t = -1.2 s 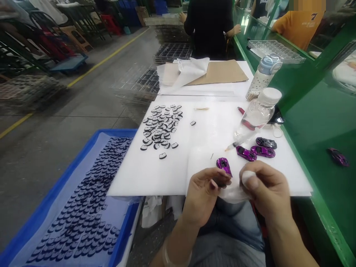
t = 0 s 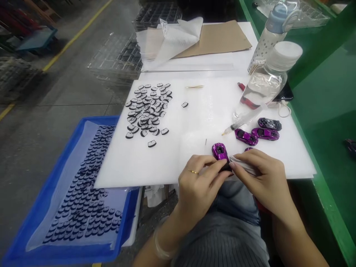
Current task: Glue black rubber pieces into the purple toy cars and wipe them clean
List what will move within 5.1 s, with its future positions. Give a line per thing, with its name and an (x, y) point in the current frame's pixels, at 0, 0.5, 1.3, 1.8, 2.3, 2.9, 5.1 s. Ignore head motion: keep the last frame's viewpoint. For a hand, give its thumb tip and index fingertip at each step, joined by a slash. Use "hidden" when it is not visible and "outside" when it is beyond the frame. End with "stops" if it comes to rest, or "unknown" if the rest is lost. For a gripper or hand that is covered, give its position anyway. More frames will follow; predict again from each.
purple toy car: (221, 156) (221, 158) (285, 151) (355, 210) (355, 210) (355, 210) hidden
purple toy car: (351, 147) (351, 147) (351, 147) outside (209, 168) (206, 174) (206, 174)
white wiping cloth: (243, 163) (240, 162) (266, 134) (266, 134) (266, 134) (266, 134) hidden
clear glue syringe: (243, 120) (243, 120) (243, 120) (243, 120) (243, 120) (285, 129) (252, 106)
left hand: (227, 168)/(226, 160) (218, 163)/(222, 155) (220, 174)/(221, 151) (222, 174)/(223, 160) (213, 176)/(218, 162) (224, 183)/(224, 159) (224, 181)/(224, 159)
right hand: (232, 162)/(232, 159) (229, 161)/(230, 165) (278, 161)/(287, 149) outside (225, 144)/(229, 138) (250, 135)/(251, 135) (243, 95)/(209, 129)

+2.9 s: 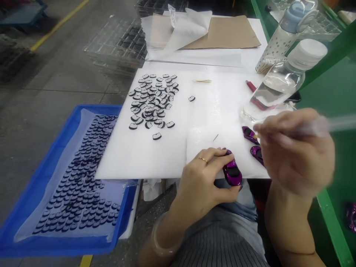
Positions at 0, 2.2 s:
clear glue syringe: (309, 128) (273, 104)
right hand: (273, 133)/(276, 132) (272, 90)/(223, 124)

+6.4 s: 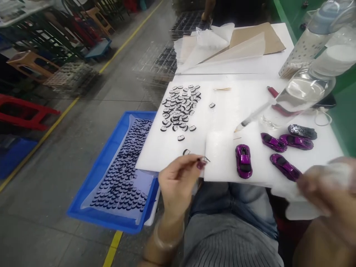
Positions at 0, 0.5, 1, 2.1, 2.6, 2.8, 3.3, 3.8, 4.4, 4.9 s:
purple toy car: (244, 161) (244, 161) (244, 161) (244, 158) (244, 157) (244, 158) (307, 159) outside stops
purple toy car: (286, 167) (286, 167) (286, 167) (286, 167) (286, 167) (286, 167) (286, 167) (282, 163) (239, 164) (241, 173)
white wiping cloth: hidden (261, 209) (248, 179) (262, 168) (251, 163) (271, 163) (291, 138) stops
clear glue syringe: (256, 115) (256, 115) (256, 115) (256, 115) (256, 115) (256, 115) (256, 115) (256, 115) (256, 115) (265, 121)
black rubber piece: (204, 159) (253, 186) (239, 176) (244, 167) (243, 165) (245, 165) hidden hidden hidden hidden
left hand: (202, 162)/(203, 157) (258, 196)/(260, 176) (242, 175)/(247, 169) (238, 163)/(243, 154) (238, 170)/(244, 154) (240, 170)/(244, 155) (244, 180)/(241, 156) (245, 177)/(242, 159) (239, 182)/(238, 145) (248, 195)/(245, 159)

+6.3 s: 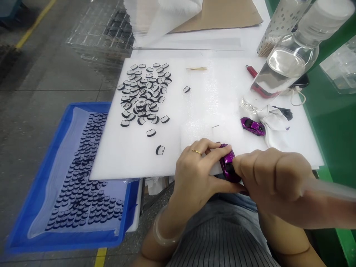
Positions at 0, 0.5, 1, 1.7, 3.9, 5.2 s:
purple toy car: (229, 163) (231, 163) (230, 164) (240, 172) (231, 153) (231, 153)
white wiping cloth: (273, 122) (273, 122) (273, 122) (273, 122) hidden (240, 166)
clear glue syringe: (317, 188) (321, 197) (287, 142) (261, 101) stops
black rubber piece: (160, 150) (160, 150) (160, 150) (160, 150) (205, 169) (227, 166)
left hand: (248, 178)/(231, 148) (250, 178)/(231, 149) (251, 177)/(230, 149) (244, 178)/(227, 159) (194, 166)/(190, 164) (232, 170)/(229, 157)
right hand: (276, 171)/(293, 196) (283, 167)/(302, 209) (348, 91)/(299, 149) (210, 127)/(207, 127) unknown

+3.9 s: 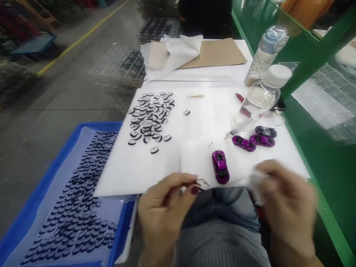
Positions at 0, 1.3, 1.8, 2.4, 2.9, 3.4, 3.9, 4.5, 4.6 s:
white wiping cloth: hidden (227, 178) (277, 173) (232, 178) (249, 172) (240, 172) (239, 172) (260, 169) (261, 138)
black rubber piece: (201, 183) (219, 180) (219, 179) (208, 186) (215, 186) (222, 175) stops
left hand: (192, 180)/(189, 178) (220, 181)/(220, 171) (219, 185)/(220, 171) (206, 190)/(212, 178) (218, 190)/(217, 178) (220, 173)/(221, 162) (216, 171)/(220, 162) (220, 180)/(222, 170) (220, 180)/(222, 172)

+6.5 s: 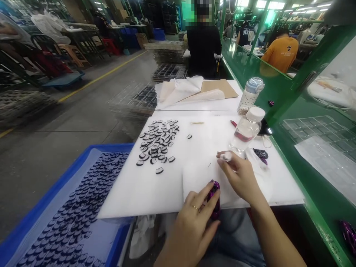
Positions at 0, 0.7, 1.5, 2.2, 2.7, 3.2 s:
clear glue syringe: (226, 156) (260, 182) (262, 206) (258, 216) (234, 159) (231, 155)
thin metal needle: (209, 165) (209, 165) (209, 165) (209, 165) (209, 165) (218, 197)
left hand: (212, 215)/(222, 192) (223, 210)/(219, 186) (223, 207)/(221, 187) (229, 207)/(221, 187) (227, 210)/(220, 188) (226, 210)/(214, 184)
right hand: (221, 161)/(221, 159) (281, 170)/(256, 197) (240, 205)/(258, 218) (220, 206)/(259, 234) (227, 161)/(225, 158) (226, 203)/(220, 200)

